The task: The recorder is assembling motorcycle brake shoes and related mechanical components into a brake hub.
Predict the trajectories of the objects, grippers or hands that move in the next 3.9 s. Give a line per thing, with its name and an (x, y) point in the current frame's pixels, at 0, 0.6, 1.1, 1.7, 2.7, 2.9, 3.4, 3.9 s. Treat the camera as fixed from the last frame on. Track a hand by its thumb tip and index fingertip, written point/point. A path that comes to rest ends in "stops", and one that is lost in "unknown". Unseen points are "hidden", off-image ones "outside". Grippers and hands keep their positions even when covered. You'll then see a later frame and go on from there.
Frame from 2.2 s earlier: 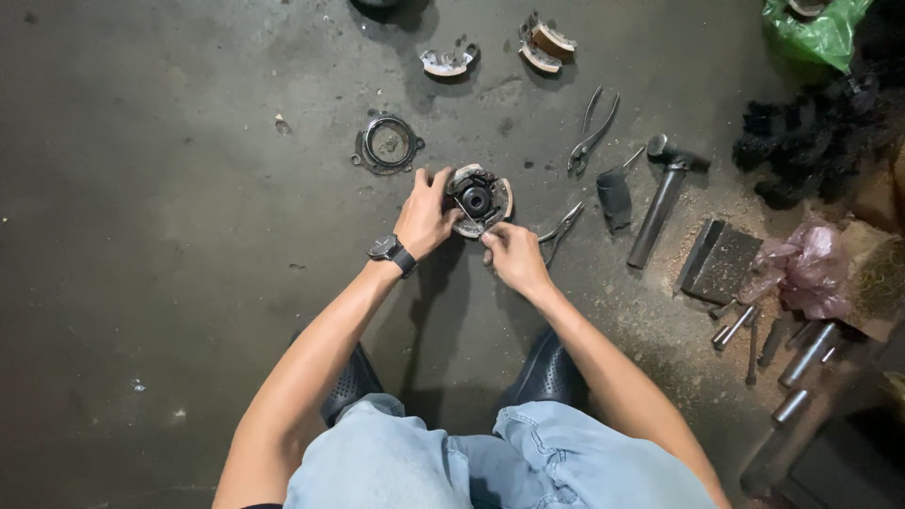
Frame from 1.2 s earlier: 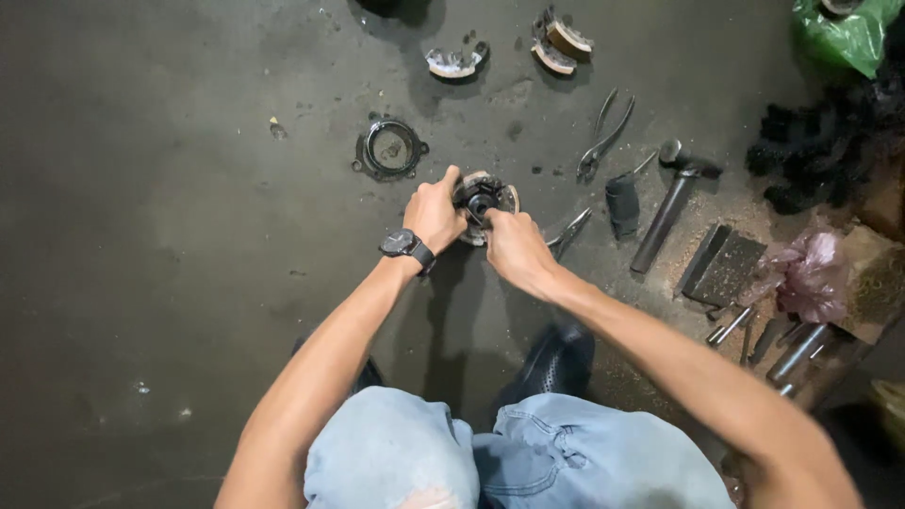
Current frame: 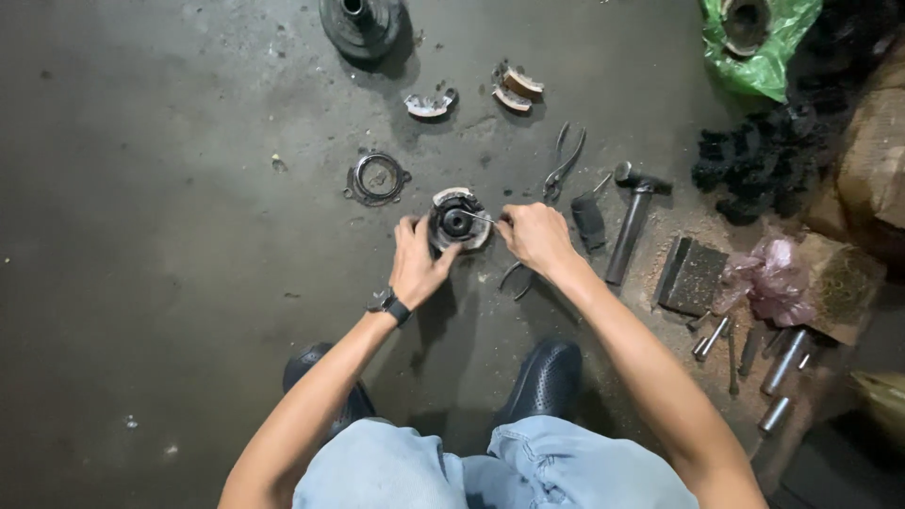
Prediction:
round hub assembly with brake shoes: (458, 222) (466, 231) (469, 232) (471, 234) (457, 235) (469, 252) (485, 241) (470, 220)
thin metal hook tool: (481, 218) (470, 232) (463, 245) (464, 250) hidden hidden (521, 208) (477, 218)
left hand: (458, 248)/(427, 215) (455, 262)/(440, 234) (450, 241)/(443, 203) (450, 238)/(441, 213) (445, 236)/(437, 215) (445, 226)/(440, 210) (465, 255)/(492, 212) (462, 259)/(437, 222)
right hand: (498, 225)/(504, 221) (482, 235)/(492, 231) (477, 258)/(476, 252) (475, 262)/(474, 256) (473, 253)/(476, 255) (459, 231)/(462, 228) (537, 221)/(548, 220) (489, 218)/(499, 220)

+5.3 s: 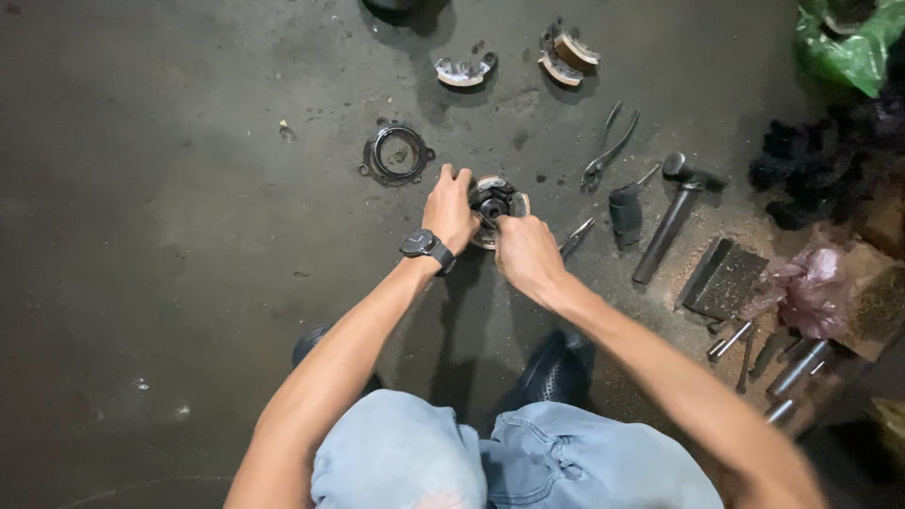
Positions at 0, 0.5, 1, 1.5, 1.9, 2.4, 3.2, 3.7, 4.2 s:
round hub assembly with brake shoes: (495, 211) (500, 214) (477, 199) (479, 198) (475, 195) (482, 199) (467, 217) (471, 213) (475, 205)
thin metal hook tool: (485, 222) (533, 229) (586, 237) stops
slip-joint pliers: (607, 148) (607, 148) (577, 153) (555, 173) (587, 194) (662, 158) (631, 118) (593, 160) (550, 208)
left hand: (467, 213)/(467, 181) (481, 202)/(480, 181) (425, 204)/(422, 184) (477, 240)/(461, 167) (478, 229)/(467, 170) (487, 233)/(468, 164) (467, 248)/(452, 187) (472, 245)/(455, 188) (549, 219)/(548, 180)
right hand: (504, 230)/(506, 231) (535, 217)/(537, 214) (570, 153)/(595, 156) (546, 191)/(569, 186) (569, 189)/(578, 188) (684, 148)/(676, 148) (626, 125)/(638, 117) (648, 127)/(659, 124) (530, 214)/(526, 205)

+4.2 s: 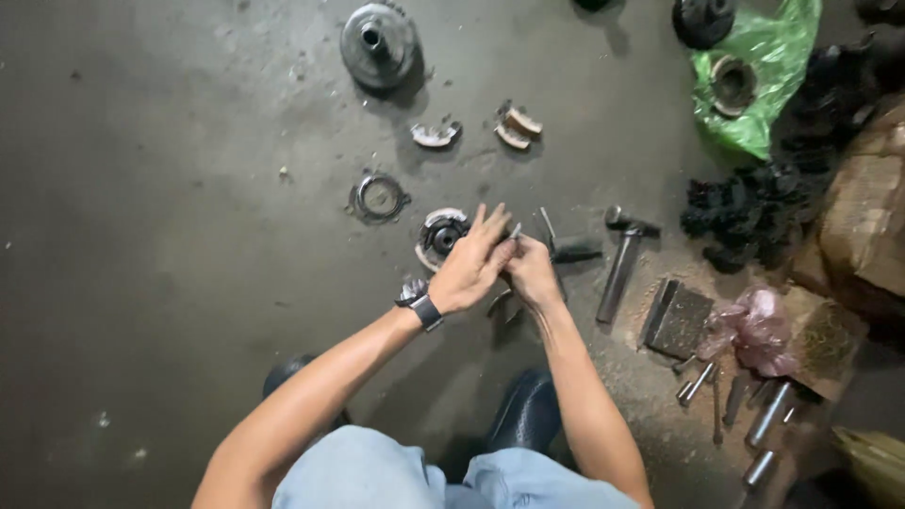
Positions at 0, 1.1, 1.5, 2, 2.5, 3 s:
round hub assembly with brake shoes: (445, 239) (454, 226) (458, 229) (454, 228) (455, 225) (455, 216)
slip-joint pliers: (511, 238) (489, 220) (491, 222) (502, 222) (477, 229) (501, 208)
left hand: (510, 248)/(507, 213) (464, 259)/(433, 196) (466, 261)/(438, 199) (452, 260)/(438, 192) (460, 257)/(439, 196) (461, 251)/(434, 193)
right hand: (496, 247)/(492, 238) (482, 206)/(479, 201) (492, 208)/(487, 196) (503, 209)/(497, 203) (475, 215)/(470, 206) (502, 198)/(495, 189)

